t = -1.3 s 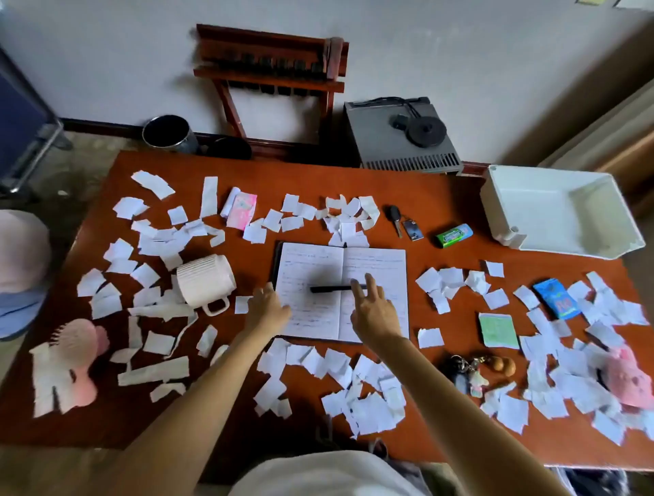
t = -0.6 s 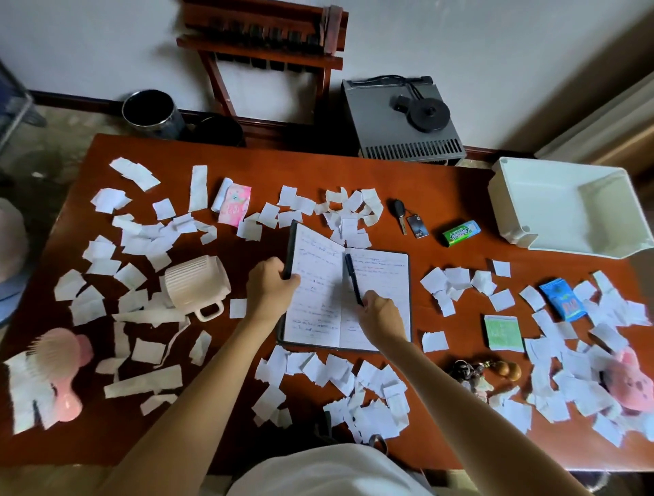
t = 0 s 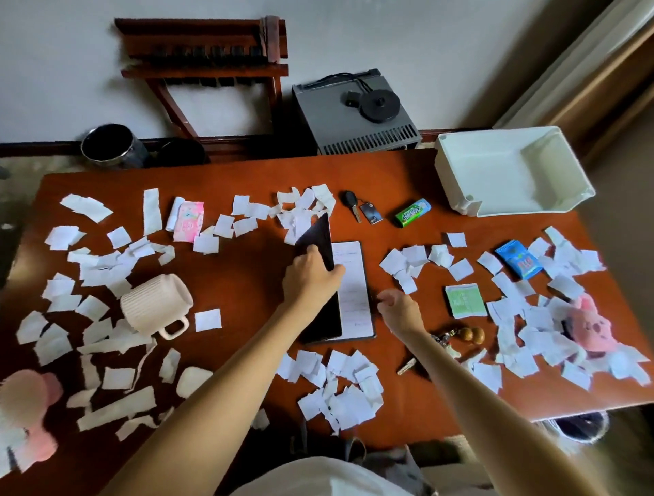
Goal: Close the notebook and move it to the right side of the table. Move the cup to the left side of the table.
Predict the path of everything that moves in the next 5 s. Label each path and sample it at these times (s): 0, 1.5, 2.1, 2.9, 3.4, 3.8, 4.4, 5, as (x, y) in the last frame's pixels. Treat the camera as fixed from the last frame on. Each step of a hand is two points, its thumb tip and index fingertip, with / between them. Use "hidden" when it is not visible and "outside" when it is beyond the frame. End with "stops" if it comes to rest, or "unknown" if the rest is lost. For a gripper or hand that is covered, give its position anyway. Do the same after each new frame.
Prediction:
black notebook: (335, 289) (332, 299) (420, 294) (599, 267) (586, 273) (539, 268) (523, 270) (539, 246)
blue wet wipe packet: (518, 259) (518, 259) (518, 259) (518, 259) (518, 259) (493, 265) (479, 267) (492, 267)
left hand: (340, 261)/(320, 260) (321, 307)/(304, 305) (418, 302)/(402, 291) (606, 261)/(597, 254) (580, 277)/(575, 251) (546, 280)/(540, 250) (544, 274)/(529, 252) (519, 258)/(500, 240)
right hand: (385, 300)/(379, 297) (353, 303)/(350, 303) (468, 307)/(459, 297) outside outside/(653, 265) (619, 267)/(607, 257) (600, 270)/(601, 266) (566, 258)/(549, 245)

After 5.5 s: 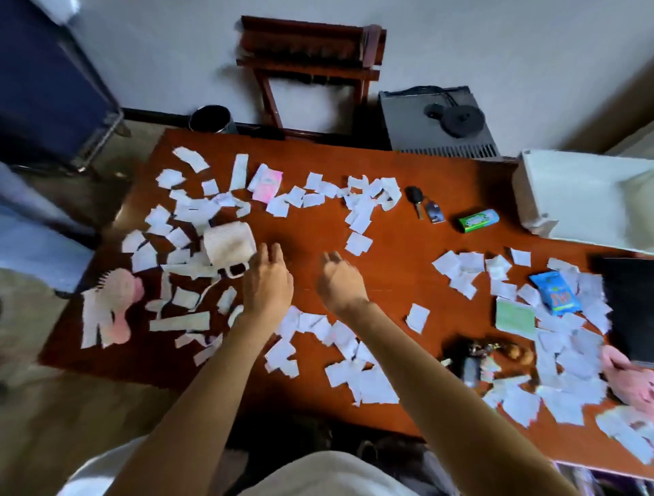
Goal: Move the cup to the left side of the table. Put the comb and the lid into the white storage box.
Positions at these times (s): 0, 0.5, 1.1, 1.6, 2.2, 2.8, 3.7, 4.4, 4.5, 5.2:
pale pink ribbed mug: (229, 245) (239, 243) (273, 247) (269, 250) (224, 228) (103, 235) (137, 226) (122, 221) stops
pink hairbrush: (119, 300) (119, 300) (119, 300) (119, 300) (119, 300) (119, 300) (119, 300) (122, 285) (127, 281) (204, 280)
left hand: (282, 262)/(270, 235) (230, 243)/(219, 232) (256, 288)/(265, 261) (247, 249)/(244, 243) (176, 226)/(181, 220) (50, 229)/(61, 226) (89, 226)/(93, 216) (136, 284)/(117, 263) (141, 280)/(120, 257) (213, 277)/(196, 255)
right hand: (329, 273)/(322, 251) (253, 250)/(246, 225) (282, 252)/(288, 239) (273, 262)/(281, 231) (208, 246)/(221, 209) (80, 248)/(102, 223) (132, 233)/(144, 215) (174, 287)/(177, 276) (197, 283)/(203, 273) (240, 320)/(257, 301)

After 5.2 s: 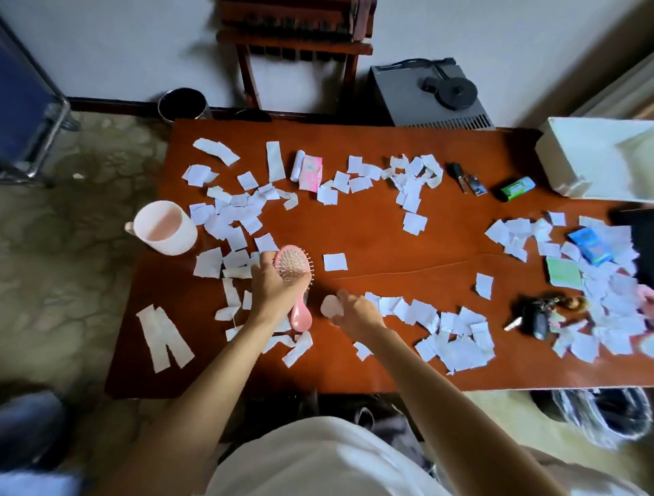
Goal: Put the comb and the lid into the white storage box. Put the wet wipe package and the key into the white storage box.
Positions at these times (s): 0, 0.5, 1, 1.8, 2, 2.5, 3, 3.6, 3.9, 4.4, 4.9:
pink hairbrush: (294, 278) (440, 215) (645, 160) (560, 166) (551, 180) (556, 164) (558, 161) (552, 153) stops
small white rounded case: (331, 306) (489, 222) (649, 184) (584, 169) (587, 169) (582, 183) (581, 189) stops
blue wet wipe packet: (591, 245) (591, 245) (591, 245) (591, 245) (591, 245) (591, 245) (591, 245) (591, 245) (586, 245) (618, 237) (529, 279)
left hand: (308, 274)/(278, 254) (465, 213)/(433, 187) outside/(650, 141) (579, 149)/(564, 135) (576, 147)/(565, 136) (578, 146)/(568, 126) (585, 147)/(575, 128) (589, 202)/(577, 197) (580, 231)/(566, 225) (611, 234)/(590, 235) (528, 259)/(515, 259)
right hand: (331, 313)/(337, 292) (484, 225)/(491, 220) (650, 182)/(643, 180) (589, 169)/(581, 165) (594, 168)/(582, 163) (588, 180)/(573, 175) (588, 183)/(573, 180) (604, 230)/(603, 223) (593, 251)/(600, 238) (636, 236)/(645, 236) (573, 298)/(554, 285)

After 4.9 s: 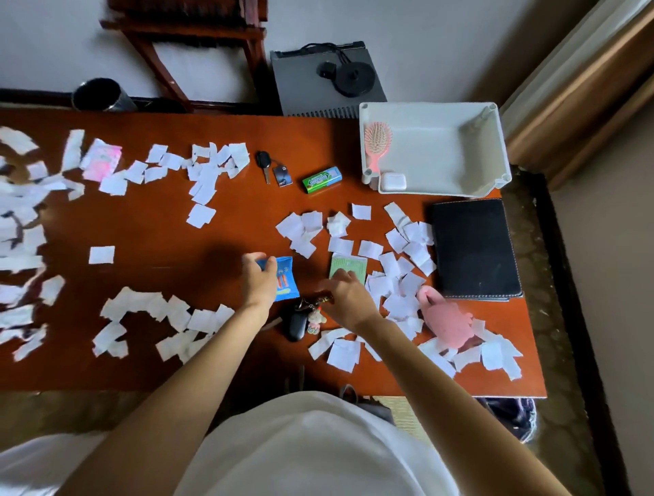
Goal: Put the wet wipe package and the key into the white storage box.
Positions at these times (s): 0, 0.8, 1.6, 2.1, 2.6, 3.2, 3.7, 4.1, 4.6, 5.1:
blue wet wipe packet: (279, 278) (264, 275) (358, 183) (393, 142) (386, 147) (383, 153) (420, 149) (447, 179) (440, 179) (438, 173)
key bunch with charms: (306, 317) (302, 314) (413, 204) (438, 163) (425, 175) (412, 176) stops
left hand: (270, 256)/(266, 256) (254, 251)/(251, 251) (354, 169)/(343, 151) (393, 126)/(382, 115) (385, 128)/(375, 116) (384, 133)/(373, 121) (418, 135)/(409, 119) (427, 158)/(431, 149) (411, 158)/(418, 153) (405, 145)/(414, 140)
right hand: (325, 299)/(317, 284) (298, 300)/(302, 293) (416, 159)/(414, 181) (442, 145)/(449, 139) (422, 157)/(424, 155) (430, 171)/(427, 164) (437, 158)/(434, 161) (471, 185)/(469, 187) (455, 173)/(448, 154) (455, 163)/(453, 157)

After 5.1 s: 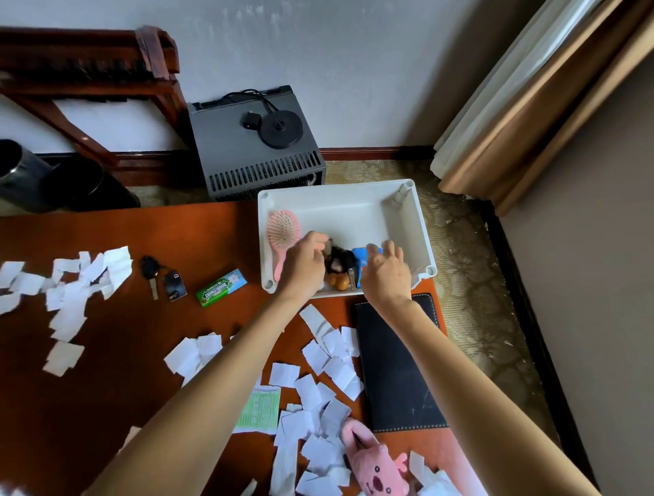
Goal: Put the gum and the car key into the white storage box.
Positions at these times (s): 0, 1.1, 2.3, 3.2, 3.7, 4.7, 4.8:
green gum container: (222, 287) (230, 290) (355, 234) (392, 259) stops
black car key with tag: (162, 279) (170, 280) (295, 238) (344, 225) (332, 221) (343, 216) (341, 213)
left hand: (310, 250)/(323, 238) (153, 269)/(156, 249) (287, 215)/(292, 213) (340, 207)/(341, 201) (324, 199)/(323, 189) (314, 216)/(325, 209) (312, 218)/(324, 212)
right hand: (373, 261)/(373, 249) (210, 291)/(237, 280) (342, 243)/(362, 238) (382, 236)/(378, 218) (322, 227)/(327, 223) (343, 217)/(344, 223) (345, 218)/(344, 218)

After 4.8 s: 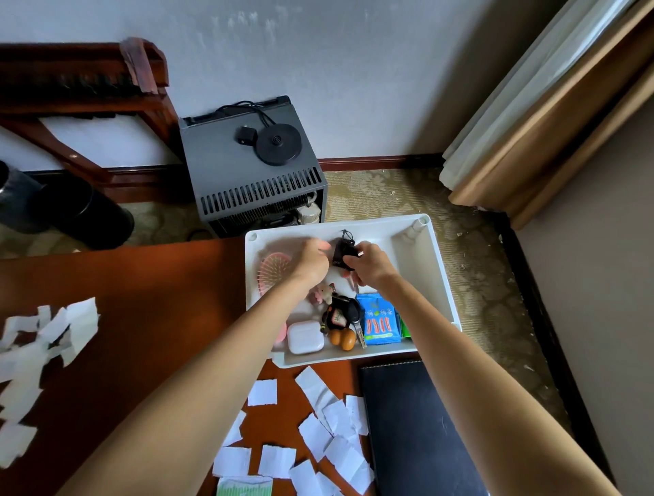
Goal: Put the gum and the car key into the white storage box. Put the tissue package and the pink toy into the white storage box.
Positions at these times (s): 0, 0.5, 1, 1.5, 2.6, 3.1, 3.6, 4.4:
green tissue packet: (244, 488) (244, 488) (244, 488) (244, 488) outside (300, 484) (302, 338) (327, 260)
pink animal toy: outside outside outside outside outside outside (360, 348) (375, 269)
left hand: (311, 258)/(325, 248) (318, 257)/(333, 261) (315, 255)/(325, 250) (260, 377)/(272, 364) outside outside/(281, 474) (272, 349)/(287, 315) (309, 249)/(320, 237)
right hand: (349, 258)/(348, 257) (352, 257)/(352, 253) (365, 261)/(358, 256) (323, 395)/(312, 378) outside outside (370, 369)/(380, 333) (389, 272)/(381, 243)

